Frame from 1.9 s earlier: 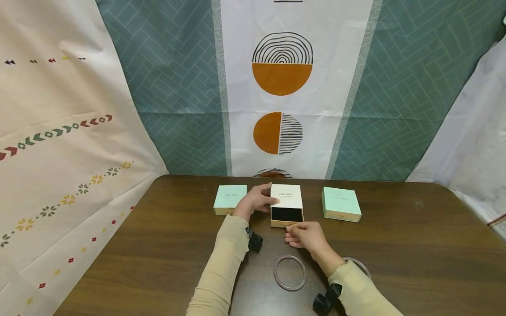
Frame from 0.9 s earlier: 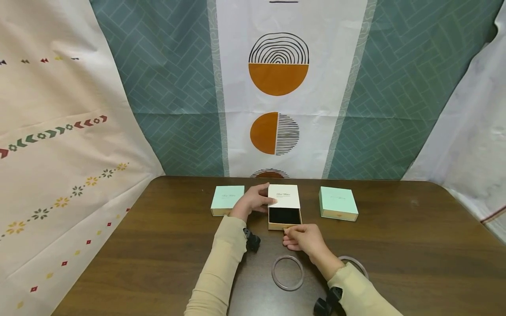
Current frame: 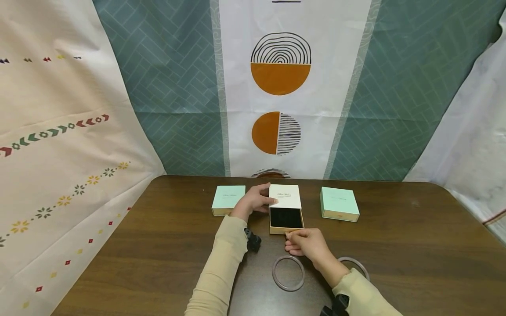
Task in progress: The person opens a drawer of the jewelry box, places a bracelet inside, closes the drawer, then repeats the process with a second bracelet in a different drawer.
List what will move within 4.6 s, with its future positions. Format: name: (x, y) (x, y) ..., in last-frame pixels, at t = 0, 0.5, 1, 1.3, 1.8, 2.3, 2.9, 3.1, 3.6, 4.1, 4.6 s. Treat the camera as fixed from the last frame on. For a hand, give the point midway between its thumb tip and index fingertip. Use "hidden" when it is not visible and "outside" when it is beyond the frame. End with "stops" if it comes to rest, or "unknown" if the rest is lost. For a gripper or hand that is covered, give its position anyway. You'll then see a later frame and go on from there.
right hand: (286, 238) (286, 239) (285, 242) (285, 242) (284, 241) (287, 242) (290, 244) (290, 246) (288, 255) (290, 259) (292, 261)

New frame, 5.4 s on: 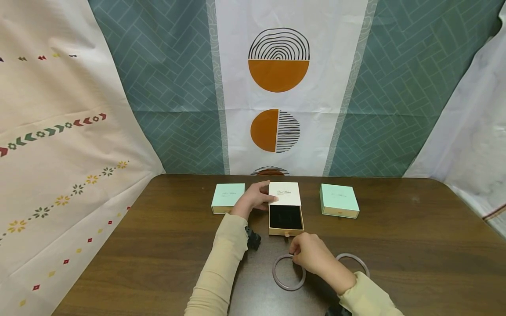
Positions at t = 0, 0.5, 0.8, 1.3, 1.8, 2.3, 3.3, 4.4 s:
pale purple bangle bracelet: (289, 272) (290, 272) (290, 272) (289, 273) (289, 275) (289, 275) (287, 265) (286, 259)
right hand: (292, 258) (293, 259) (293, 259) (291, 262) (292, 264) (292, 264) (289, 253) (290, 246)

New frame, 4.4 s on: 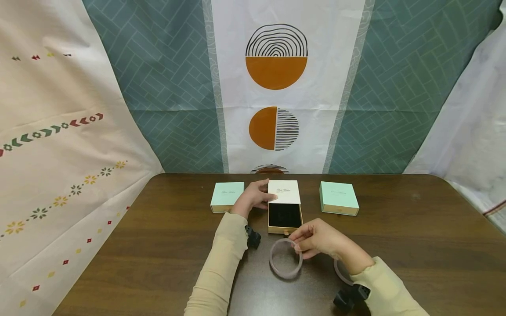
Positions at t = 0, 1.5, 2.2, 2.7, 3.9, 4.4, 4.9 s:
pale purple bangle bracelet: (285, 258) (289, 227) (293, 221) stops
right hand: (289, 245) (298, 221) (302, 216) (303, 217) (302, 220) stops

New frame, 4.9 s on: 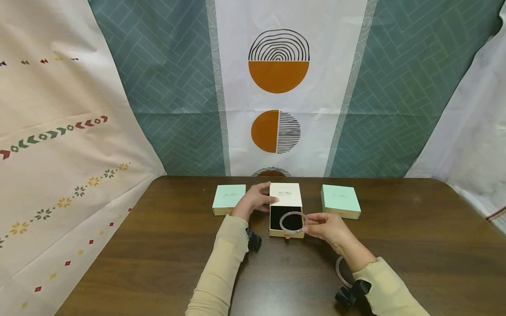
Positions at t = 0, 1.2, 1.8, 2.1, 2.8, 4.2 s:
right hand: (302, 225) (301, 224) (305, 216) (304, 215) (290, 233) (281, 242)

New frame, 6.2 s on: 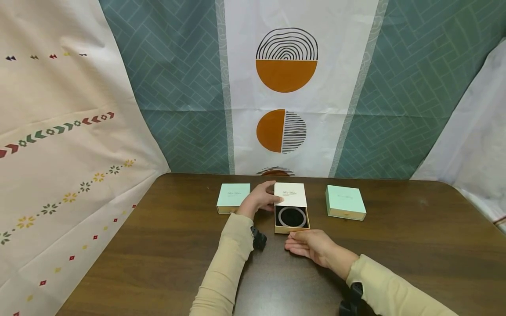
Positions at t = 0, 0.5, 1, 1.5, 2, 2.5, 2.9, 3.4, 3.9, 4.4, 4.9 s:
right hand: (286, 236) (286, 235) (287, 236) (288, 234) (286, 235) (286, 235) (286, 233) (285, 230) (285, 227) (284, 223) (284, 221)

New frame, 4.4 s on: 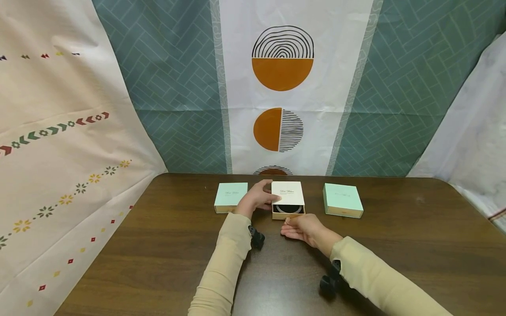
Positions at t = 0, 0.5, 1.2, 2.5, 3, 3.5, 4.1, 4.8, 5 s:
left hand: (274, 189) (274, 189) (274, 189) (274, 189) (274, 190) (273, 191) (274, 193) (276, 182) (278, 178)
right hand: (282, 222) (282, 219) (282, 215) (282, 212) (281, 213) (281, 215) (287, 214) (299, 208) (307, 201)

